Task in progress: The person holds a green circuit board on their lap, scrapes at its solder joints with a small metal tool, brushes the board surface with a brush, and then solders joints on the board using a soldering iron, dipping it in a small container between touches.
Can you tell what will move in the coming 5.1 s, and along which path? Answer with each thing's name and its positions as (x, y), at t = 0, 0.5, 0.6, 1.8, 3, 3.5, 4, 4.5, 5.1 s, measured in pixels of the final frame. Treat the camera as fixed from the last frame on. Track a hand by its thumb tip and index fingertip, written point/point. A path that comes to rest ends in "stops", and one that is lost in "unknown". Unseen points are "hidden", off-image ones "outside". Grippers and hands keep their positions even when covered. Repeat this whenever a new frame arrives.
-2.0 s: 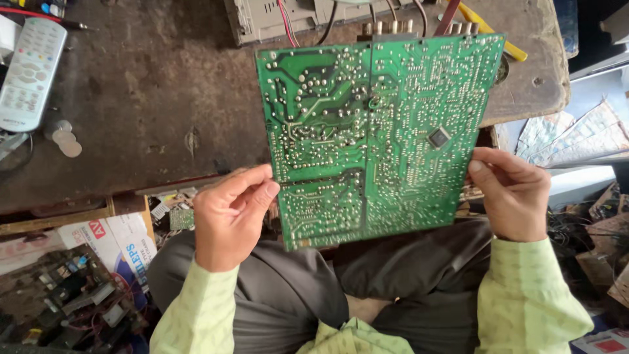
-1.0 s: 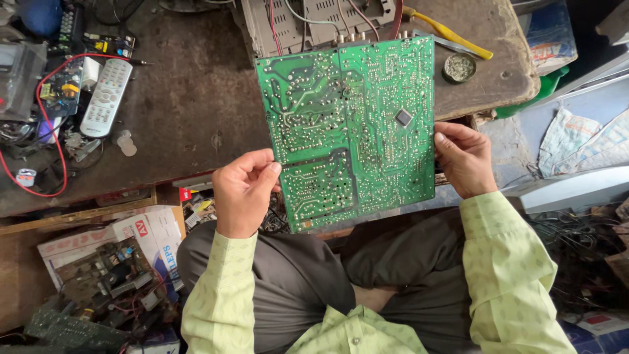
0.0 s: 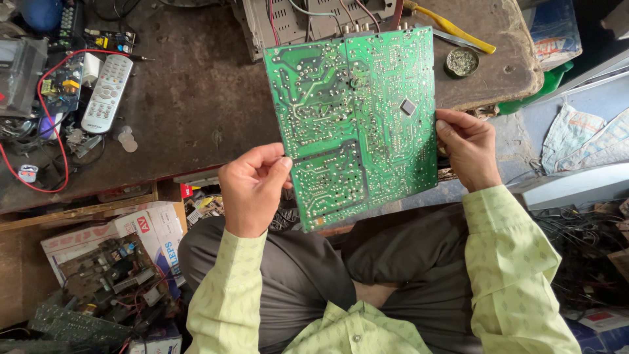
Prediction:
left hand: (287, 158)/(288, 147) (291, 163)/(292, 151) (285, 156)/(285, 145) (215, 136)/(221, 137) (152, 121)/(169, 144) (157, 128)/(173, 151) (153, 140)/(166, 167) (187, 142)/(173, 172) (285, 157)/(281, 145)
right hand: (439, 121)/(435, 111) (438, 120)/(434, 110) (439, 120)/(435, 110) (568, 137)/(565, 123) outside outside outside (520, 122)/(513, 130) (446, 138)/(442, 131)

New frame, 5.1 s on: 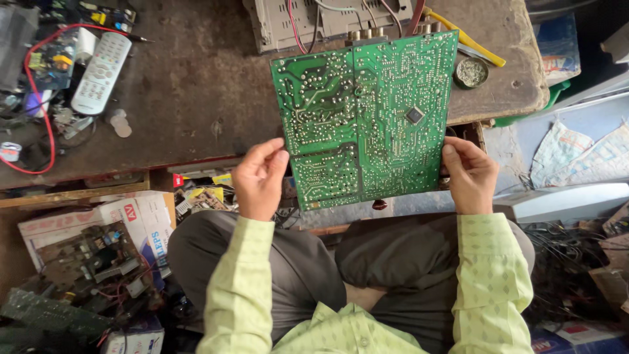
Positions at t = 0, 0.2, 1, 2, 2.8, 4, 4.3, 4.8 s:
green circuit board: (364, 122) (364, 121) (362, 137) (359, 168) (371, 170) (362, 141) (358, 137) (352, 146)
metal tweezers: (473, 53) (473, 53) (473, 53) (473, 53) (473, 53) (473, 53) (473, 53) (443, 33)
left hand: (284, 154)/(281, 141) (290, 152)/(286, 137) (280, 169)/(278, 152) (277, 195)/(274, 177) (294, 200)/(291, 180) (266, 152)/(265, 137) (265, 165)/(263, 149) (261, 176)/(260, 164)
right hand: (447, 147)/(442, 139) (443, 145)/(440, 136) (433, 152)/(433, 140) (417, 176)/(415, 166) (425, 168)/(424, 158) (469, 52)/(470, 43) unknown

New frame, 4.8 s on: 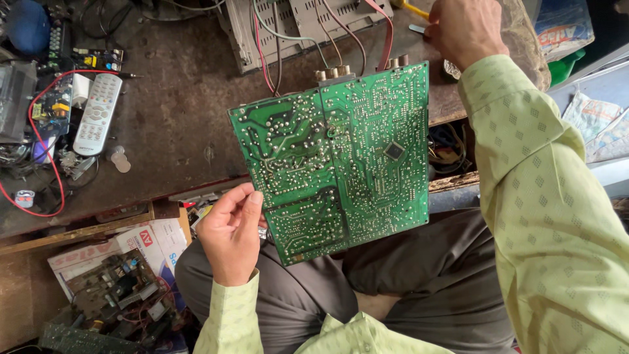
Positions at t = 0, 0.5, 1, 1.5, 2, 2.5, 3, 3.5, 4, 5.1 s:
green circuit board: (337, 161) (339, 163) (346, 162) (382, 165) (374, 170) (368, 176) (374, 177) (373, 175) (373, 175) (385, 179)
metal tweezers: (421, 30) (439, 101) (457, 172) (486, 164) (555, 142) (523, 169) (537, 200) (529, 209) (503, 213) (454, 264)
left hand: (257, 196)/(256, 184) (260, 198)/(259, 185) (270, 195)/(264, 172) (305, 197)/(296, 167) (305, 221)/(284, 174) (304, 230)/(275, 173) (310, 234)/(279, 174) (311, 234)/(279, 174) (310, 234)/(277, 173) (322, 236)/(296, 175)
right hand: (421, 28)/(427, 17) outside/(465, 6) (438, 161)/(430, 167) (531, 134)/(498, 152) (448, 112)/(442, 109) (394, 131)/(412, 127) (395, 128)/(414, 137) (401, 136)/(420, 148) (394, 147)/(413, 159) (375, 151)/(394, 163)

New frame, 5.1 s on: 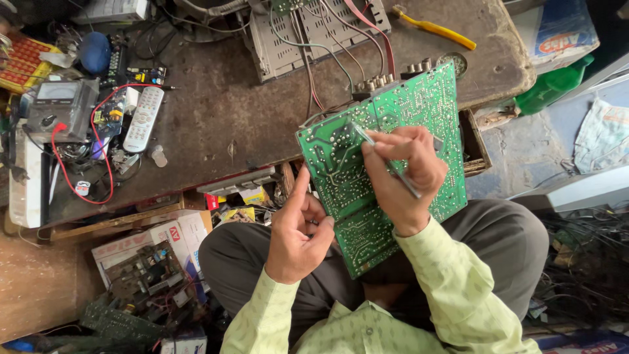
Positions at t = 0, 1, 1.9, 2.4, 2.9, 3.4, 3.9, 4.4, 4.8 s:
metal tweezers: (387, 161) (388, 159) (385, 165) (382, 166) (390, 164) (381, 165) (377, 165) (384, 176) (396, 168)
right hand: (372, 138)/(387, 147) (368, 140)/(383, 151) (373, 143)/(388, 151) (373, 145)/(388, 152) (378, 143)/(395, 153) (369, 143)/(385, 153) (365, 146)/(380, 156) (371, 154)/(386, 163) (387, 148)/(402, 158)

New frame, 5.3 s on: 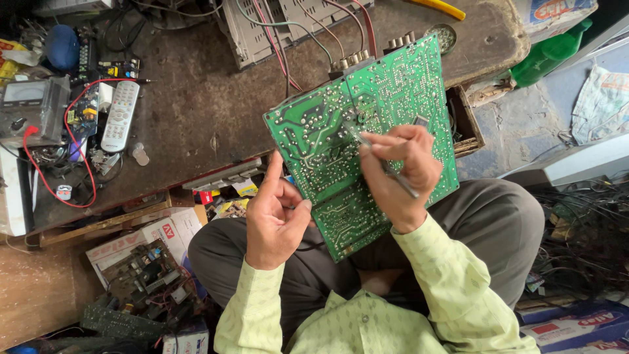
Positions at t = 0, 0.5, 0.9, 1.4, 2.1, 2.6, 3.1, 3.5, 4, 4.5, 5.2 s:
metal tweezers: (384, 164) (401, 155) (389, 152) (390, 144) (410, 154) (416, 161) (409, 162) (400, 171) (382, 186) (387, 189) (376, 191)
left hand: (306, 203)/(277, 150) (306, 205)/(276, 152) (306, 204)/(277, 151) (306, 204)/(277, 151) (303, 198)/(275, 145) (301, 196)/(273, 145) (302, 198)/(273, 146) (302, 197)/(273, 145) (304, 197)/(275, 145) (311, 197)/(282, 141) (315, 197)/(287, 141)
right hand: (370, 140)/(386, 150) (376, 132)/(392, 143) (372, 138)/(387, 149) (370, 134)/(387, 142) (385, 142)/(398, 151) (391, 147)/(406, 154) (388, 144)/(402, 153) (381, 151)/(395, 159) (368, 168)/(380, 175) (368, 168)/(380, 175) (358, 170)/(372, 178)

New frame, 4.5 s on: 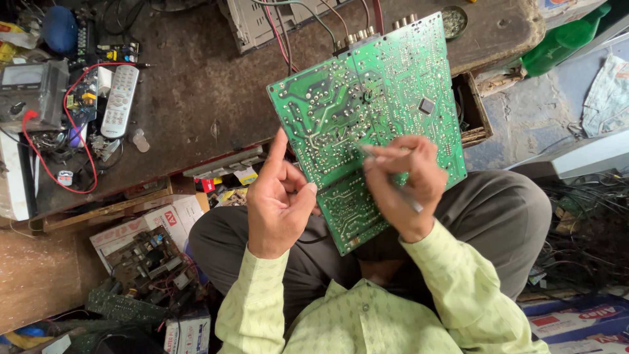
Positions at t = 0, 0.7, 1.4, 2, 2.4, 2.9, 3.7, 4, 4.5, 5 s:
green circuit board: (370, 132) (373, 133) (373, 130) (374, 133) (407, 150) (440, 170) (369, 121) (354, 119) (352, 125) (351, 127)
metal tweezers: (390, 179) (378, 181) (425, 179) (502, 128) (536, 170) (521, 140) (501, 101) (481, 88) (447, 102) (404, 129)
left hand: (312, 186)/(283, 129) (316, 186)/(288, 129) (313, 187)/(285, 131) (308, 185)/(297, 163) (293, 201)/(279, 197) (286, 187)/(281, 182) (299, 168)/(286, 143) (288, 160)/(273, 131) (289, 169)/(264, 135) (290, 173)/(264, 133)
right hand: (370, 158)/(383, 164) (360, 159)/(375, 167) (403, 150)/(418, 154) (473, 113)/(469, 103) (504, 139)/(509, 135) (515, 122)/(520, 118) (465, 96)/(461, 87) (451, 86)/(447, 76) (419, 79)/(426, 73) (379, 113)/(387, 104)

